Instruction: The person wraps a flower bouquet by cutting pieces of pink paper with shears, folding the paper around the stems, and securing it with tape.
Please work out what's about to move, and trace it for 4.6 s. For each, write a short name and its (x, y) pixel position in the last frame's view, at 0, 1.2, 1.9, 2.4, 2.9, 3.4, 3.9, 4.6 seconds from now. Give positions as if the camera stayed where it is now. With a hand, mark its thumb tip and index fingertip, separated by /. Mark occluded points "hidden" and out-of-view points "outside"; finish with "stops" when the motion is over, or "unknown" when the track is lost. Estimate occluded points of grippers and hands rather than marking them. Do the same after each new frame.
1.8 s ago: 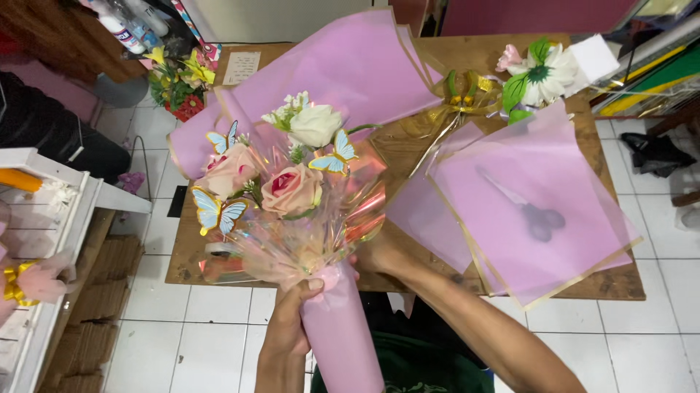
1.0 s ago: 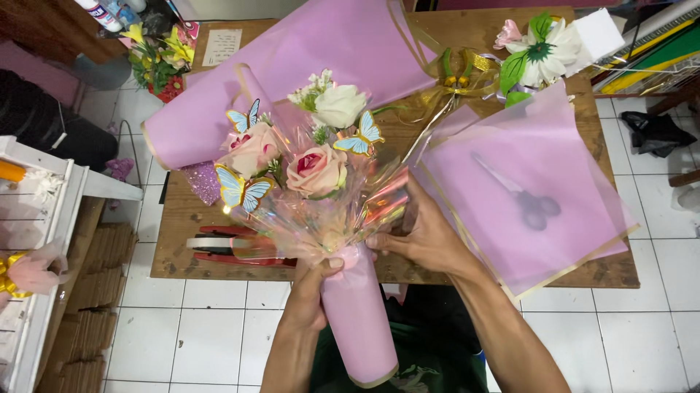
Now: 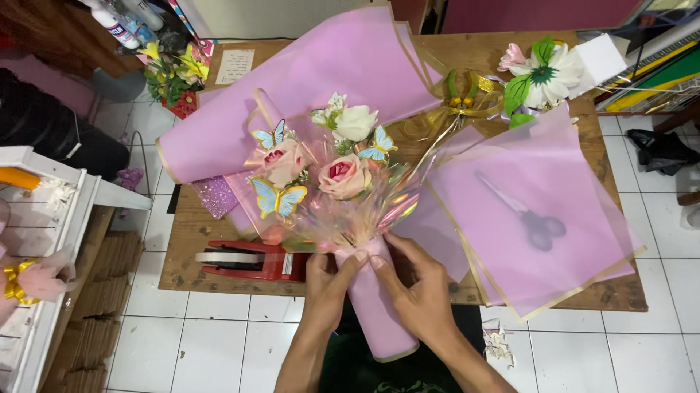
rose bouquet with butterflies: (345, 218) (361, 228) stops
pink gold-edged paper sheet: (530, 210) (539, 207) outside (539, 263) (553, 264) (590, 280) (563, 264) (538, 252)
left hand: (362, 252)/(356, 234) (460, 370)/(456, 362) outside/(478, 273) (495, 287)/(493, 284) (490, 274)/(482, 270) (621, 349)/(634, 330) outside/(536, 338) (481, 292)/(482, 322)
right hand: (375, 258)/(379, 231) (527, 311)/(540, 284) outside (675, 246)/(619, 255) (643, 245)/(650, 261) outside/(594, 250) (612, 287)/(604, 271) (598, 273)/(594, 269)

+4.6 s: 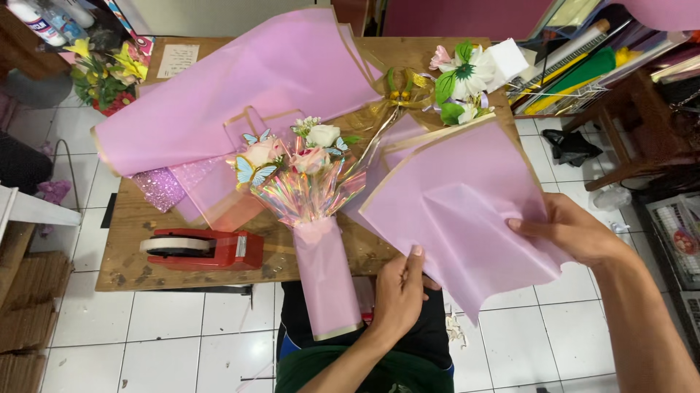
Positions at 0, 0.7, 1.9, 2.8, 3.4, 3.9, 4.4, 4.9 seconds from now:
pink gold-edged paper sheet: (465, 213) (452, 231) (422, 234) (420, 246) (425, 250) (438, 241) (443, 230) (428, 207)
left hand: (421, 249)/(424, 277) (416, 243)/(424, 261) (400, 242)/(412, 236) (429, 252)/(423, 252) (430, 250)/(425, 248) (447, 262)/(439, 256) (447, 269)/(440, 264) (336, 242)/(296, 231)
right hand: (512, 227)/(510, 226) (518, 226)/(532, 238) (454, 263)/(467, 290) (444, 278)/(447, 303) (461, 298)/(462, 319) (461, 283)/(454, 284) (455, 288)/(447, 285) (436, 245)/(436, 245)

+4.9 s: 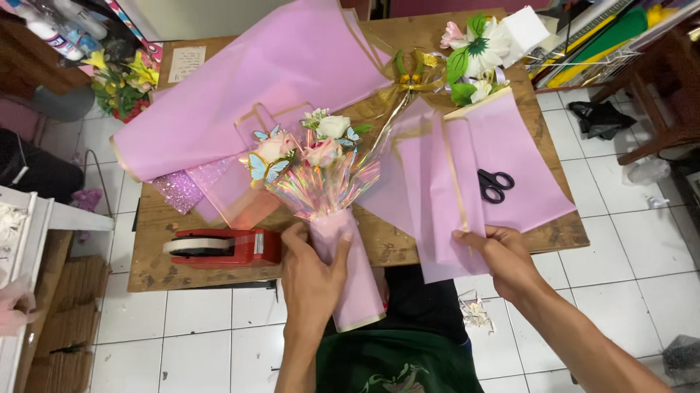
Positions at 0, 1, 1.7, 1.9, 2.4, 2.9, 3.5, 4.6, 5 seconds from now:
rose bouquet with butterflies: (327, 202) (346, 239) (349, 236) (345, 243) (346, 249) (346, 250) (351, 253) (348, 258) (348, 259)
pink gold-edged paper sheet: (443, 194) (400, 192) (400, 200) (398, 198) (387, 189) (387, 194) (392, 196) (387, 185) (390, 182)
left hand: (349, 236)/(308, 226) (354, 283)/(340, 254) (352, 270)/(349, 259) (349, 277)/(344, 269) (348, 283)/(337, 284) (349, 282)/(342, 276) (353, 287)/(340, 283) (351, 292)/(335, 291) (346, 293)/(334, 289)
right hand: (453, 234)/(454, 233) (375, 242)/(370, 230) (375, 243)/(368, 238) (370, 248)/(364, 241) (368, 253)/(365, 254) (369, 256)/(368, 264) (378, 269)/(367, 277) (378, 285)/(376, 283) (375, 291)/(375, 279)

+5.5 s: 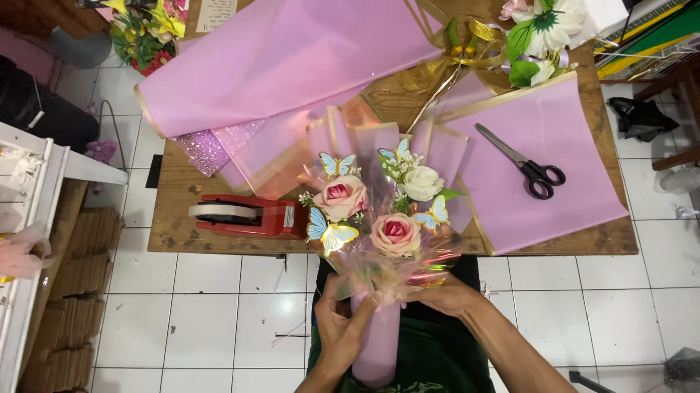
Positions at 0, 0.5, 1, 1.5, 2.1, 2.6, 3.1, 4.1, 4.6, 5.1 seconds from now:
rose bouquet with butterflies: (381, 257) (377, 260) (366, 218) (348, 198) (336, 189) (330, 184) (330, 193) (466, 197) (444, 228) (394, 233)
pink gold-edged paper sheet: (440, 164) (469, 153) (462, 108) (427, 93) (412, 98) (403, 92) (416, 88) hidden hidden (410, 100)
left hand: (376, 294)/(363, 279) (355, 292)/(350, 272) (354, 260)/(343, 249) (337, 239)/(327, 226) (254, 220)/(260, 199) (282, 216)/(287, 216) (310, 235)/(314, 223) (297, 215)/(303, 216) (313, 231)/(318, 234) (347, 257)/(342, 261)
right hand: (400, 298)/(389, 268) (397, 292)/(386, 283) (376, 263)/(360, 262) (361, 243)/(340, 226) (347, 226)/(325, 208) (339, 220)/(328, 206) (337, 223)/(322, 203) (485, 233)/(435, 221) (472, 276)/(402, 253) (432, 287)/(368, 292)

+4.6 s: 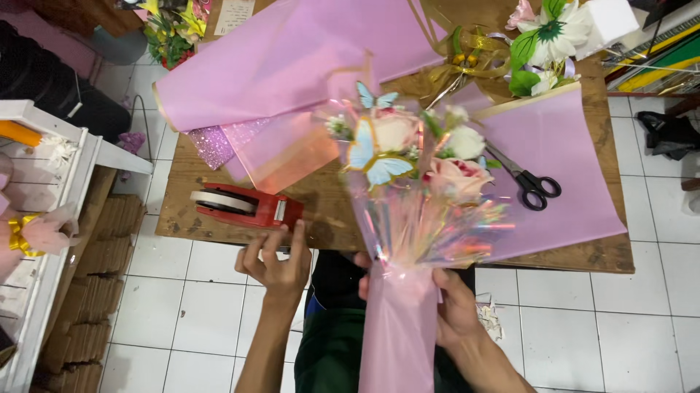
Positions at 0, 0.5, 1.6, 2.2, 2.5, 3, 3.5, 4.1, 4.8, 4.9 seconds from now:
rose bouquet with butterflies: (418, 227) (376, 231) (353, 202) (361, 202) (347, 199) (356, 202) (366, 207) (341, 188) (364, 197) (362, 193)
pink gold-edged paper sheet: hidden (397, 103) (411, 110) (443, 104) (427, 88) (427, 96) (430, 101) (383, 82) (409, 85) (400, 91)
left hand: (299, 224)/(304, 227) (330, 250)/(327, 254) (358, 252)/(332, 224) (383, 253)/(363, 216) (374, 246)/(365, 223) (377, 243)/(359, 221) (373, 251)/(365, 262) (365, 242)/(355, 214) (385, 235)/(358, 203) (384, 234)/(362, 209)
right hand: (437, 274)/(380, 249) (406, 283)/(347, 285) (367, 238)/(345, 226) (370, 237)/(365, 215) (391, 224)/(382, 211) (403, 245)/(437, 248) (383, 247)/(406, 264) (356, 271)/(349, 258) (448, 48)/(429, 63) (429, 39)/(419, 54)

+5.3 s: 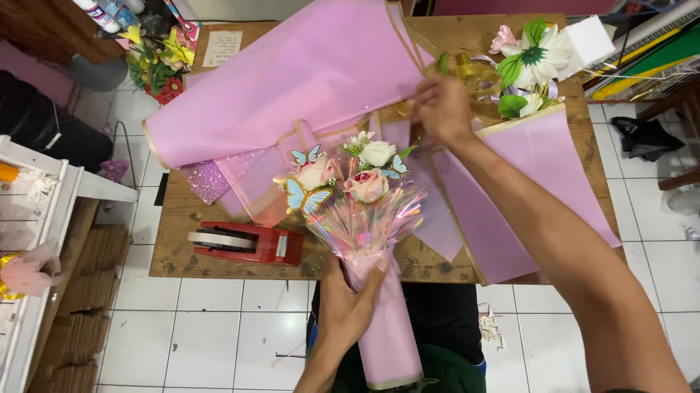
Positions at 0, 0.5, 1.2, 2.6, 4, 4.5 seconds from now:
rose bouquet with butterflies: (361, 224) (358, 215) (345, 207) (358, 203) (337, 260) (337, 260)
pink gold-edged paper sheet: (394, 131) (382, 111) (367, 95) (383, 110) (376, 124) hidden
pink gold-edged paper sheet: (530, 191) (530, 191) (530, 191) (530, 191) (506, 250) (399, 184)
black-handled scissors: (516, 197) (516, 197) (516, 197) (516, 197) (571, 311) (492, 236)
gold ribbon: (470, 80) (470, 80) (438, 93) (470, 65) stops
left hand: (383, 264)/(357, 240) (377, 255)/(347, 232) (367, 249)/(328, 217) (377, 254)/(332, 219) (524, 309)/(494, 267) (462, 299)/(449, 301)
right hand: (402, 119)/(408, 100) (490, 134)/(479, 109) (464, 88)/(459, 83) (556, 199)/(551, 198) (533, 316)/(539, 307) (463, 263)/(492, 248)

